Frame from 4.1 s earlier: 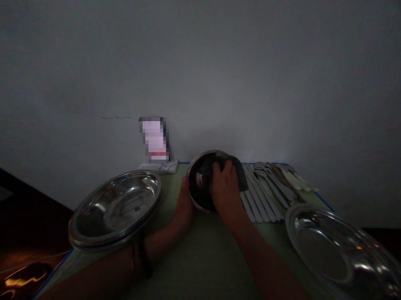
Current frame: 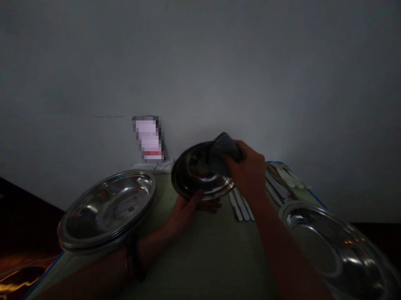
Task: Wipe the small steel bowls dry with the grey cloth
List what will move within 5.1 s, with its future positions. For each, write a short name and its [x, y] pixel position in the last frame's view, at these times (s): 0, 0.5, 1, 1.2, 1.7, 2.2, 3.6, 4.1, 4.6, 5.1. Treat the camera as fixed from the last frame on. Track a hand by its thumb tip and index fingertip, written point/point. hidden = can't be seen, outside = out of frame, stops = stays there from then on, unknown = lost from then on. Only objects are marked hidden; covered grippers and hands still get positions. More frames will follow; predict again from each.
small steel bowl: [202, 171] [206, 171] [208, 163] [207, 161] [206, 158] [206, 159] [208, 157] [203, 160] stops
grey cloth: [222, 153] [224, 157] [229, 156] [229, 154] [230, 153] [229, 154] [232, 153] [226, 154] stops
left hand: [205, 189]/[211, 192] [202, 186]/[206, 190] [200, 182]/[207, 189] [201, 184]/[209, 194] [204, 185]/[205, 186] [207, 188]/[205, 186] [202, 188]/[201, 186] [209, 192]/[208, 190] [207, 190]/[204, 186] [205, 188]/[203, 193]
right hand: [220, 152]/[219, 146] [226, 154]/[221, 148] [229, 154]/[226, 153] [228, 150]/[227, 151] [232, 150]/[231, 149] [229, 152]/[228, 152] [236, 150]/[235, 148] [230, 150]/[230, 149] stops

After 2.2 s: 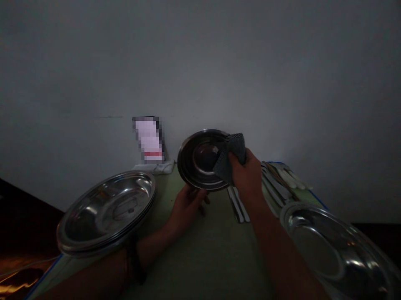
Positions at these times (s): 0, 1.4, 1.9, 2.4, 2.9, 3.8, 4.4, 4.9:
left hand: [208, 190]/[206, 188] [204, 190]/[202, 187] [210, 194]/[209, 192] [208, 191]/[205, 187] [207, 190]/[204, 194] [206, 189]/[205, 195] [203, 187]/[202, 187] [196, 184]/[197, 181]

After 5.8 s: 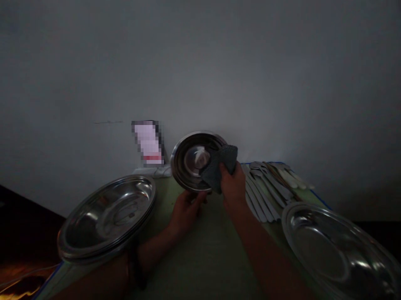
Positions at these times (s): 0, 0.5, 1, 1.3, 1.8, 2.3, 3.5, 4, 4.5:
small steel bowl: [199, 162] [194, 173] [194, 177] [195, 183] [198, 182] [199, 183] [202, 182] [202, 183] [196, 164]
grey cloth: [219, 166] [215, 166] [208, 178] [208, 184] [214, 184] [214, 184] [216, 185] [214, 185] [210, 164]
left hand: [208, 191]/[205, 200] [196, 187]/[200, 190] [189, 186]/[191, 184] [187, 190]/[188, 184] [189, 186]/[193, 185] [189, 187]/[194, 187] [191, 188]/[195, 185] [190, 186]/[192, 182] [178, 161]/[172, 155]
right hand: [224, 162]/[225, 160] [218, 162]/[219, 161] [212, 176]/[214, 174] [212, 182]/[214, 181] [219, 180]/[218, 178] [217, 180]/[218, 180] [218, 181]/[220, 180] [213, 183]/[219, 181] [217, 158]/[224, 147]

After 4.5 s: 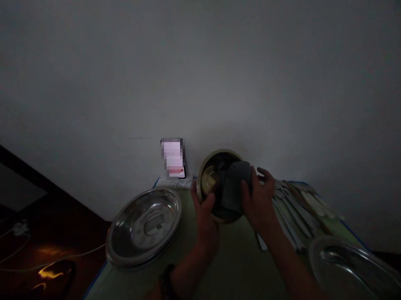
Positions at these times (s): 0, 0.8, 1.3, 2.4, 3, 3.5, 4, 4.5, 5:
small steel bowl: [222, 185] [233, 179] [233, 179] [232, 179] [243, 191] [228, 185] [232, 216] [224, 171] [229, 179]
grey cloth: [235, 185] [238, 180] [241, 176] [220, 206] [230, 186] [266, 182] [241, 167] [251, 182] [264, 158]
left hand: [211, 187]/[199, 173] [224, 162]/[221, 150] unknown
right hand: [243, 180]/[249, 168] [238, 183]/[238, 181] [233, 168]/[228, 166] [219, 203]/[211, 195] [222, 183]/[215, 172] [268, 165]/[262, 167] [238, 171]/[240, 163] [242, 172]/[242, 175] [250, 162]/[264, 166]

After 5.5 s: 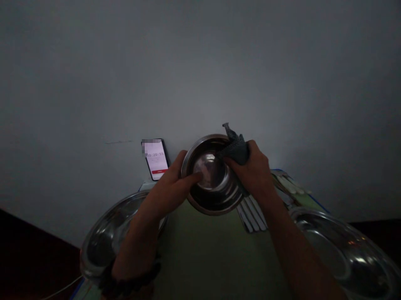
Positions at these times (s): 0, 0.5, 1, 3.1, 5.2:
small steel bowl: [214, 174] [203, 150] [210, 176] [204, 150] [212, 144]
grey cloth: [236, 150] [231, 159] [236, 144] [224, 163] [231, 159]
left hand: [203, 170]/[203, 158] [186, 154]/[185, 151] [197, 169]/[204, 165] [192, 147]/[191, 135] [198, 152]/[197, 145]
right hand: [226, 157]/[239, 153] [220, 154]/[224, 148] [224, 153]/[234, 150] [216, 158]/[219, 154] [222, 157]/[226, 151]

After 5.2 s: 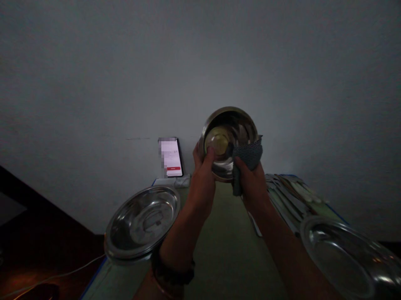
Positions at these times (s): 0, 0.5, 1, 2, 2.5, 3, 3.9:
small steel bowl: [229, 144] [216, 157] [206, 156] [211, 197] [213, 217] [213, 209] [208, 208]
grey cloth: [246, 160] [245, 155] [241, 156] [213, 202] [207, 196] [227, 208] [213, 203]
left hand: [216, 151]/[215, 144] [194, 140]/[209, 148] [192, 147]/[199, 148] unknown
right hand: [238, 157]/[241, 151] [241, 167]/[246, 162] [240, 151]/[236, 150] [211, 219]/[214, 192] [209, 190]/[209, 183] [229, 219]/[238, 199] [214, 209]/[213, 189]

